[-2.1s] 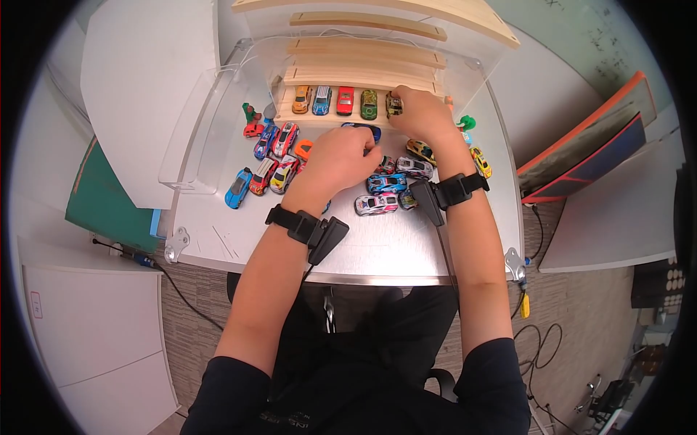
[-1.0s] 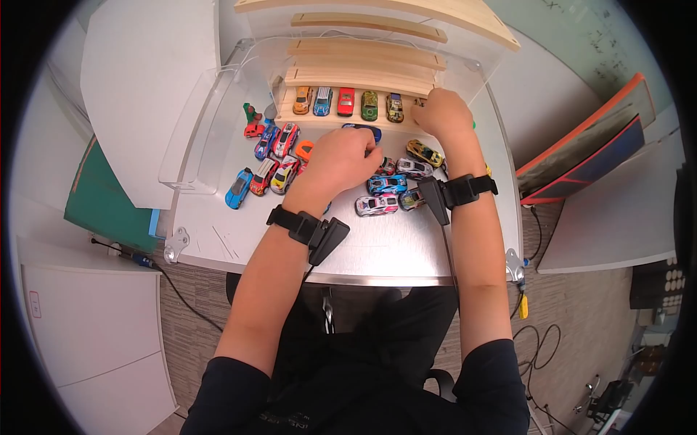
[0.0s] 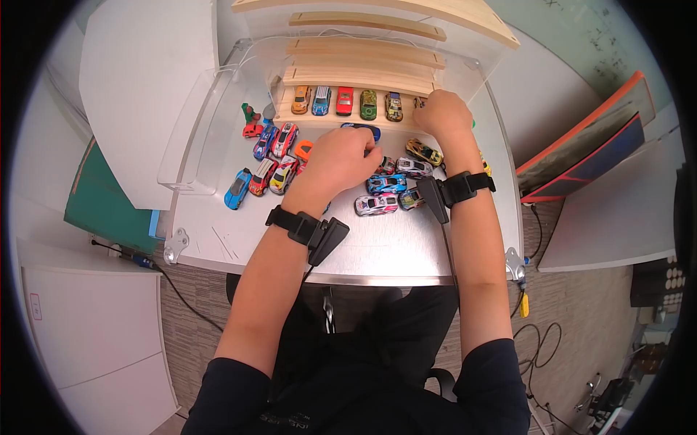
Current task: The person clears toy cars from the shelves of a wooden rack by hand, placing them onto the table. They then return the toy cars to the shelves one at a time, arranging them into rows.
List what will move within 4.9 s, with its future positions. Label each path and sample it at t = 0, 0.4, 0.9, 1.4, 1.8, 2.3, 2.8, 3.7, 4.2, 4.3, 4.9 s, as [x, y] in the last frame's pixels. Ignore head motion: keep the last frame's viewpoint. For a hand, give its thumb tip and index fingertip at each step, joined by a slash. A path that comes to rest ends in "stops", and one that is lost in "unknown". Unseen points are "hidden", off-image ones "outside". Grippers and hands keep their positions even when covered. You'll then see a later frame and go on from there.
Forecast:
left hand: [378, 152]/[367, 150] [379, 152]/[367, 150] [378, 152]/[368, 151] [379, 154]/[369, 151] [380, 154]/[369, 152] [380, 154]/[369, 152] [380, 154]/[369, 152] [381, 153]/[369, 151] [382, 153]/[370, 153] [381, 152]/[369, 151] [387, 133]/[374, 125]
right hand: [424, 111]/[429, 108] [431, 86]/[441, 91] [429, 113]/[436, 114] [371, 119]/[382, 100] [366, 119]/[370, 92] [385, 100]/[396, 95] [386, 111]/[409, 116] [418, 102]/[428, 115] [448, 124]/[447, 129] [445, 126]/[446, 133] [453, 128]/[453, 137]

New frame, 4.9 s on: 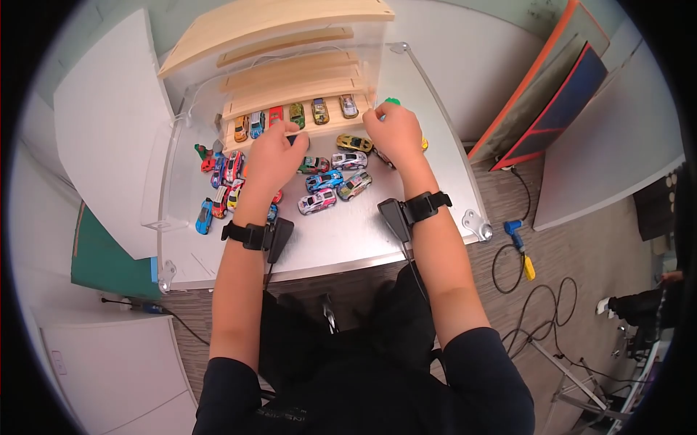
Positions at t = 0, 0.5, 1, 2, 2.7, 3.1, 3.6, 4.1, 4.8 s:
red toy sports car: hidden hidden hidden [266, 193] [266, 193] [266, 193] [276, 193] [284, 192] [244, 102]
left hand: [306, 136]/[297, 133] [327, 110]/[305, 121] [329, 109]/[305, 126] [260, 105]/[257, 108] [229, 184]/[228, 177] [250, 192]/[251, 184] [261, 196]/[264, 181] [274, 201]/[278, 185] [249, 111]/[234, 115]

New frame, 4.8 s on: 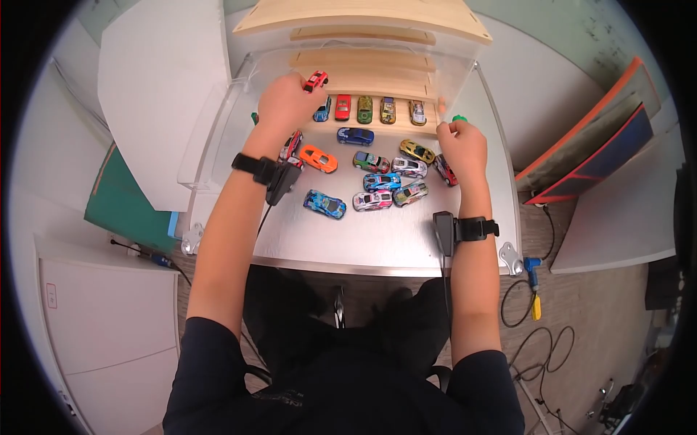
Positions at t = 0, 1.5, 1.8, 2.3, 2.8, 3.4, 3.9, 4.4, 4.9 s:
red toy sports car: [316, 82] [302, 84] stops
left hand: [321, 93]/[302, 93] [259, 96]/[260, 94] [259, 104]/[263, 103] stops
right hand: [444, 125]/[448, 134] [445, 120]/[447, 128] [377, 103]/[386, 108] [297, 100]/[308, 76] [300, 96]/[306, 76] [304, 96]/[312, 68] [300, 99]/[306, 78] [299, 99]/[305, 74] [314, 142]/[329, 134]

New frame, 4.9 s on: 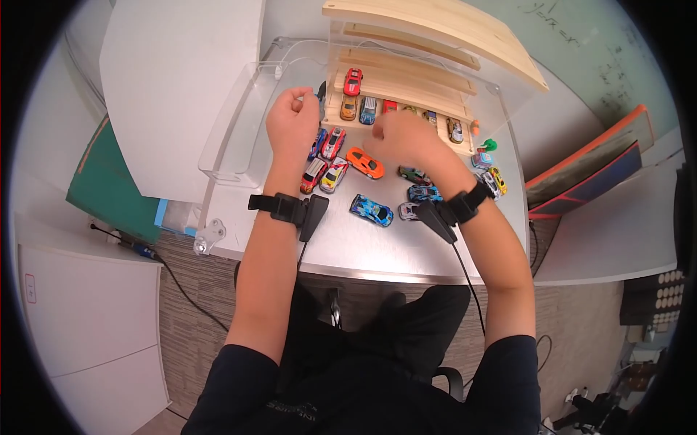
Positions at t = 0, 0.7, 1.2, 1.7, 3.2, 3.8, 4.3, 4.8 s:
orange toy sports car: [365, 162] [389, 97] [377, 81] stops
blue and black patterned toy car: [371, 210] [371, 210] [371, 210] [371, 210] [371, 210] [396, 154] [406, 90] [402, 91]
white, yellow and red toy race car: [333, 175] [333, 175] [333, 175] [333, 175] [333, 175] [333, 175] [350, 156] [366, 124]
left hand: [311, 97]/[311, 94] [315, 99]/[315, 97] [318, 98]/[318, 97] [319, 98]/[318, 98] [320, 98]/[319, 95] [341, 177]/[326, 167] [350, 166]/[332, 158] [376, 133]/[360, 128]
right hand: [370, 146]/[381, 139] [384, 114]/[402, 120] [372, 93]/[387, 90] [363, 99]/[376, 79] [382, 223]/[391, 204] [397, 174]/[410, 165] [401, 99]/[415, 103] [396, 104]/[411, 84]

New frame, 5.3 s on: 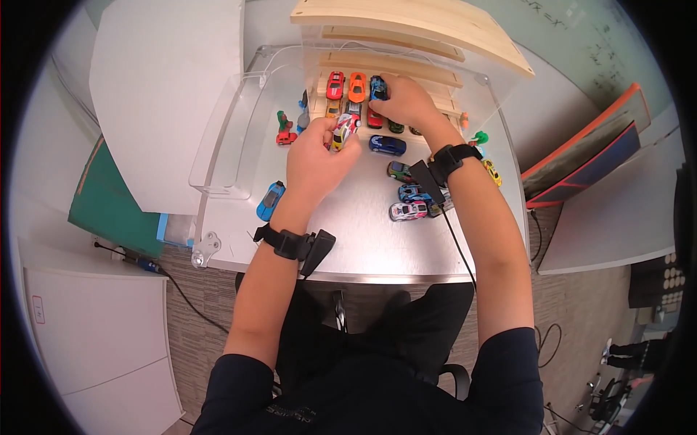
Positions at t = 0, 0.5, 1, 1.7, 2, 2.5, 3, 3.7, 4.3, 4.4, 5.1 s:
white and pink toy race car: [408, 210] [408, 210] [406, 210] [393, 223] [398, 225] [399, 208] [403, 90] stops
white, yellow and red toy race car: [345, 130] [345, 133] [346, 135] [348, 137] [352, 141] [353, 142] [355, 142] [356, 142] [356, 143] [356, 143] [362, 133]
left hand: [354, 139]/[339, 130] [356, 141]/[341, 135] [357, 142]/[340, 136] [356, 145]/[340, 136] [358, 151]/[342, 138] [359, 151]/[344, 139] [362, 150]/[348, 140] [363, 150]/[349, 140] [364, 151]/[350, 142] [364, 151]/[350, 141] [370, 149]/[349, 127]
right hand: [373, 105]/[381, 90] [392, 108]/[400, 100] [414, 220]/[407, 203] [388, 233]/[404, 214] [392, 239]/[401, 217] [402, 223]/[413, 205] [399, 97]/[412, 89] [397, 107]/[402, 83] [375, 108]/[384, 81] [376, 107]/[383, 79] [358, 135]/[375, 145]

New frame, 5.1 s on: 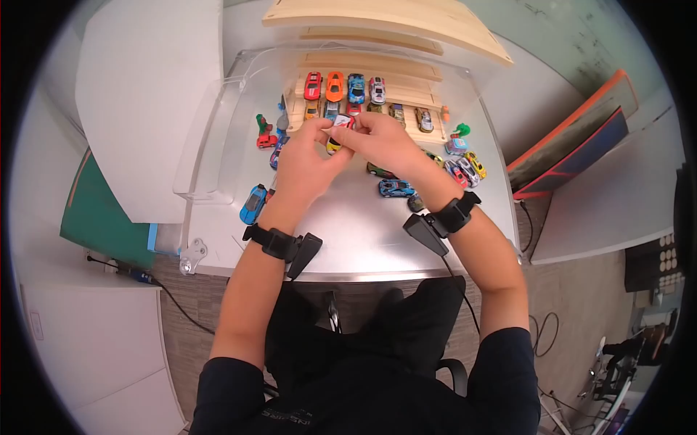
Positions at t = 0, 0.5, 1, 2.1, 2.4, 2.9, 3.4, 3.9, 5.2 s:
white, yellow and red toy race car: [340, 130] [344, 134] [351, 138] [399, 92] stops
green and grey multicolored toy car: [380, 171] [380, 171] [380, 171] [380, 171] [380, 171] [380, 171] [380, 171] [380, 171] [411, 126]
left hand: [348, 146]/[327, 125] [348, 151]/[337, 123] [363, 159]/[355, 120] [356, 159]/[356, 132] [356, 158]/[357, 134] [354, 157]/[356, 136] [328, 132]/[324, 118] [298, 136]/[293, 129] [334, 174]/[323, 154]
right hand: [336, 133]/[354, 142] [339, 139]/[352, 138] [355, 140]/[349, 132] [394, 103]/[404, 86] [393, 103]/[403, 86] [392, 105]/[405, 85] [399, 139]/[398, 135] [374, 147]/[379, 136] [409, 145]/[417, 140]

